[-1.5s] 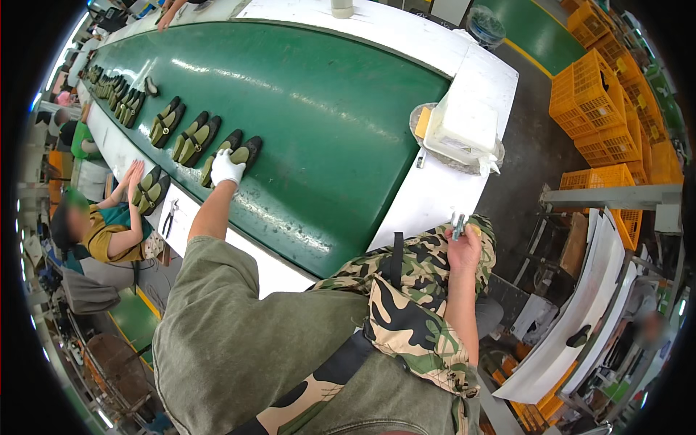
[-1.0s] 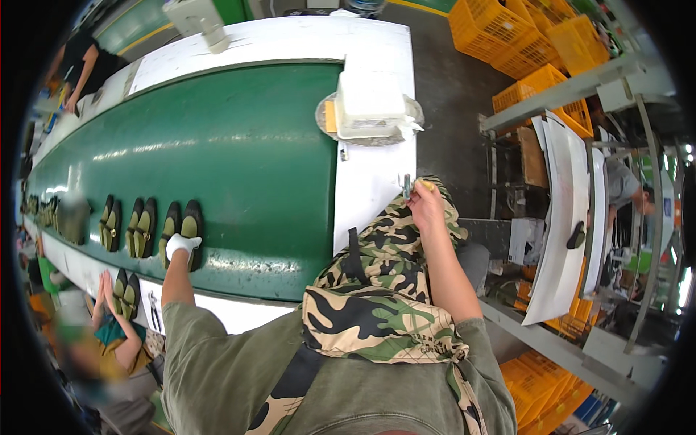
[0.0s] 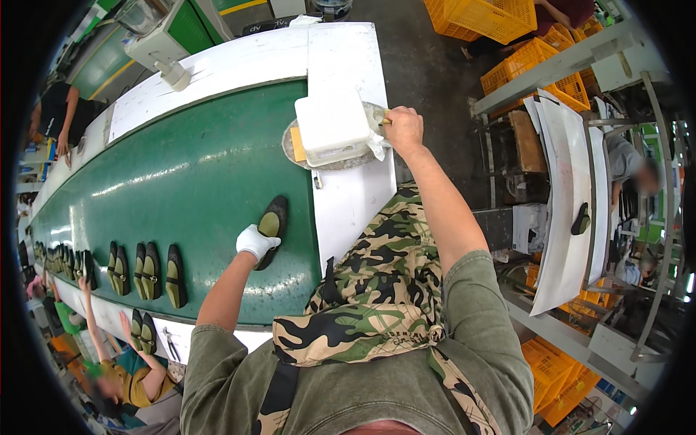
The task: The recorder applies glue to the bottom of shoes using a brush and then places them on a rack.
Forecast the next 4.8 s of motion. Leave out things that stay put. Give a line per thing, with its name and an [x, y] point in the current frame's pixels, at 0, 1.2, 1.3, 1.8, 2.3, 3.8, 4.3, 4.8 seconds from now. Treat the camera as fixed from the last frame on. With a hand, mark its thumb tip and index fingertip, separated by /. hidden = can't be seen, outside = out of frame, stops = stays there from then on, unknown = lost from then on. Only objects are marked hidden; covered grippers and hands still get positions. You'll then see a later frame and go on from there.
yellow-handled glue brush: [384, 120] [407, 138] [409, 142] [386, 143] [380, 160] [428, 203] [448, 267] [476, 249]
olive and black strap shoe: [271, 229] [265, 228] [259, 215] [288, 200] [306, 206] [370, 230] [391, 210] [430, 195]
left hand: [278, 241]/[259, 235] [274, 229]/[262, 232] [254, 214]/[260, 212] [332, 214]/[326, 162] [337, 204]/[339, 172] [359, 227]/[386, 197] [383, 187]/[399, 177] [429, 169]/[441, 169]
right hand: [390, 121]/[388, 118] [413, 135]/[414, 134] [417, 140]/[417, 139] [381, 145]/[394, 137] [371, 160]/[389, 152] [422, 207]/[443, 205] [439, 274]/[459, 268] [468, 255]/[481, 252]

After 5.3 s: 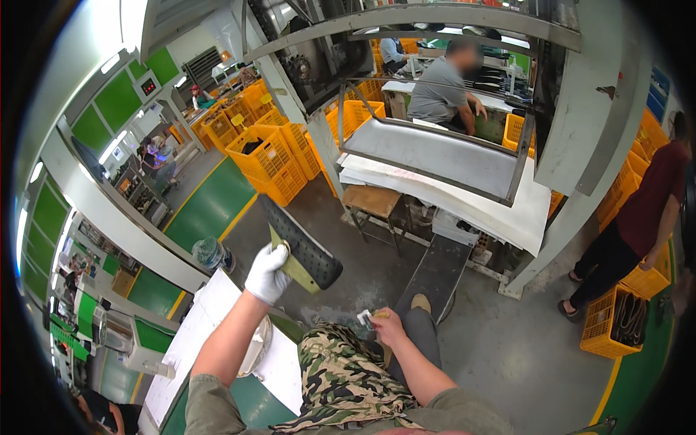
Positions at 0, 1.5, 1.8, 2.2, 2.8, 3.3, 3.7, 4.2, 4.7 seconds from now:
yellow-handled glue brush: [371, 316] [363, 312] [368, 306] [393, 302] [335, 303] [316, 310] [261, 325] [249, 334] [211, 329]
olive and black strap shoe: outside outside outside outside outside [178, 416] [193, 371] [211, 374] [212, 369]
right hand: [370, 316]/[377, 313] [361, 312]/[364, 309] [373, 304]/[376, 305] [397, 297]/[394, 298] [341, 296]/[342, 299] [317, 306]/[319, 303] [259, 325]/[264, 319] [244, 335]/[250, 329] [208, 331]/[212, 323]

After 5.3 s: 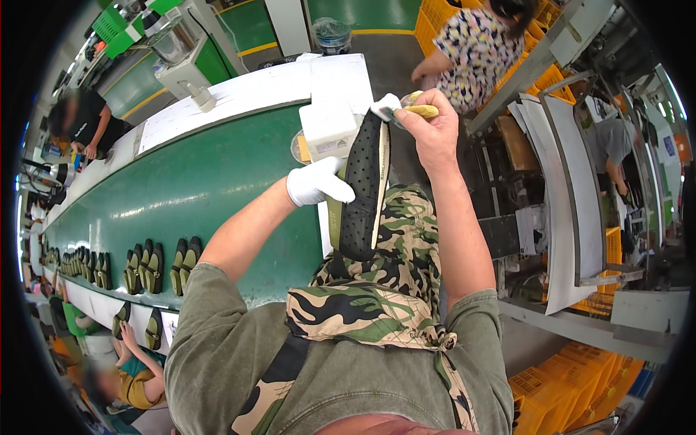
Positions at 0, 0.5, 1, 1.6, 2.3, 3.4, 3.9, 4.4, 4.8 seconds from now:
yellow-handled glue brush: [405, 110] [405, 165] [409, 187] [430, 207] [463, 207] [459, 218] [462, 218] [476, 208] [421, 148]
olive and black strap shoe: [360, 185] [367, 183] [379, 172] [384, 167] [454, 157] [570, 131] [575, 124] stops
olive and black strap shoe: [191, 261] [191, 261] [191, 261] [191, 261] hidden hidden hidden [202, 254] [205, 255]
left hand: [352, 198]/[375, 174] [352, 185]/[378, 169] [362, 168]/[383, 153] [367, 161]/[382, 143] [437, 160]/[442, 147] [561, 128]/[561, 117] [359, 146]/[359, 134] [211, 272]/[194, 263] [220, 273]/[206, 272]
right hand: [398, 111]/[415, 112] [398, 169]/[413, 164] [403, 192]/[420, 189] [422, 215]/[438, 210] [461, 207]/[467, 211] [459, 217]/[463, 220] [470, 218]/[468, 219] [484, 206]/[480, 205] [423, 148]/[428, 145]

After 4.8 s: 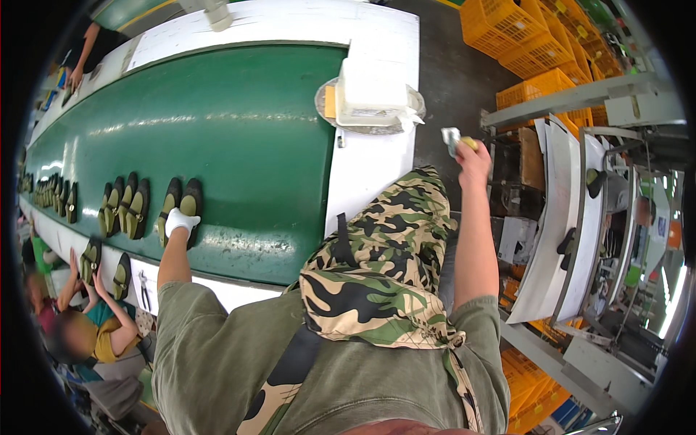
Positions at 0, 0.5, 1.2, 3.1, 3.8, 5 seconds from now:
yellow-handled glue brush: [458, 141] [424, 102] [414, 101] [437, 122] [430, 153] [455, 145]
olive and black strap shoe: [190, 210] [242, 223] [243, 228] [364, 164] [380, 174] [398, 188]
left hand: [199, 219]/[184, 216] [248, 238]/[232, 224] [253, 242]/[234, 232] [403, 161]/[415, 132] [394, 174]/[392, 127] [386, 171]/[406, 154]
right hand: [460, 142]/[465, 141] [428, 104]/[429, 102] [422, 104]/[419, 103] [439, 120]/[448, 118] [427, 153]/[443, 147] [448, 149]/[466, 149]

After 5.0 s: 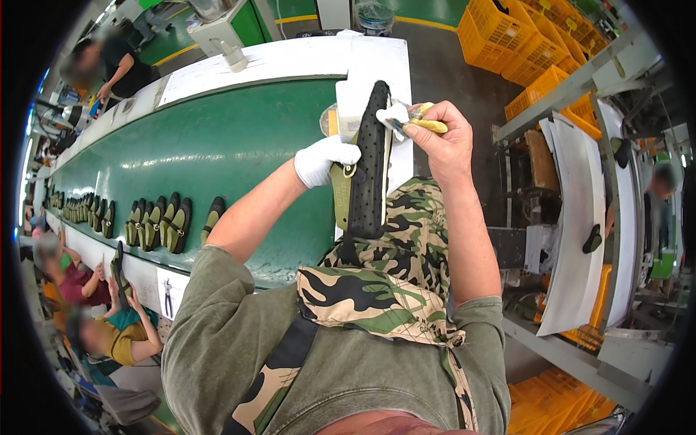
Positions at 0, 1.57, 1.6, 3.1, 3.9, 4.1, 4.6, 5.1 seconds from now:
yellow-handled glue brush: [411, 123] [504, 217] [499, 217] [492, 225] [488, 199] [475, 182] [415, 146] [411, 136]
olive and black strap shoe: [367, 163] [569, 135] [578, 133] hidden hidden hidden hidden hidden
olive and black strap shoe: [213, 219] [213, 219] [213, 219] [213, 219] [238, 223] [266, 186] [349, 134] [378, 149]
left hand: [358, 153]/[385, 146] [582, 121]/[572, 122] [593, 117]/[584, 119] [254, 154]/[242, 144] [250, 231]/[234, 227] [269, 186]/[270, 186] [362, 163]/[350, 125] [384, 169]/[388, 135]
right hand: [405, 127]/[422, 125] [502, 218]/[506, 222] [497, 218]/[501, 222] [495, 227]/[495, 226] [496, 198]/[493, 198] [480, 180]/[480, 181] [411, 144]/[420, 143] [409, 131]/[416, 130]

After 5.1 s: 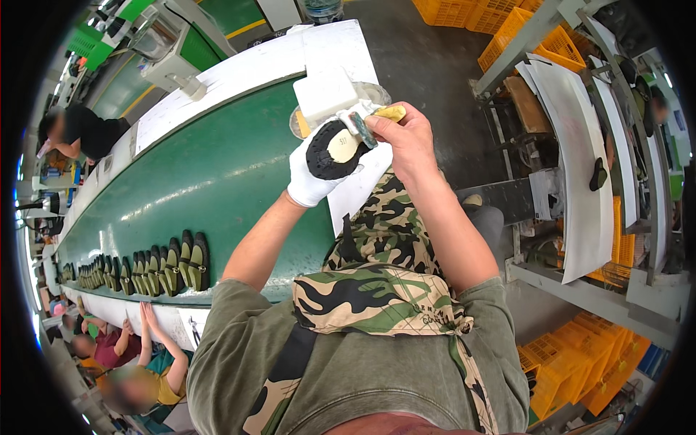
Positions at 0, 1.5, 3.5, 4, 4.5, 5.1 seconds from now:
yellow-handled glue brush: [373, 121] [383, 89] [477, 179] [476, 180] [483, 184] [482, 195]
left hand: [357, 161]/[350, 126] [340, 165]/[362, 140] unknown
right hand: [369, 116]/[378, 113] [377, 91]/[394, 90] [477, 178]/[479, 180] [477, 181]/[480, 182] [486, 184]/[486, 184] [488, 194]/[487, 195]

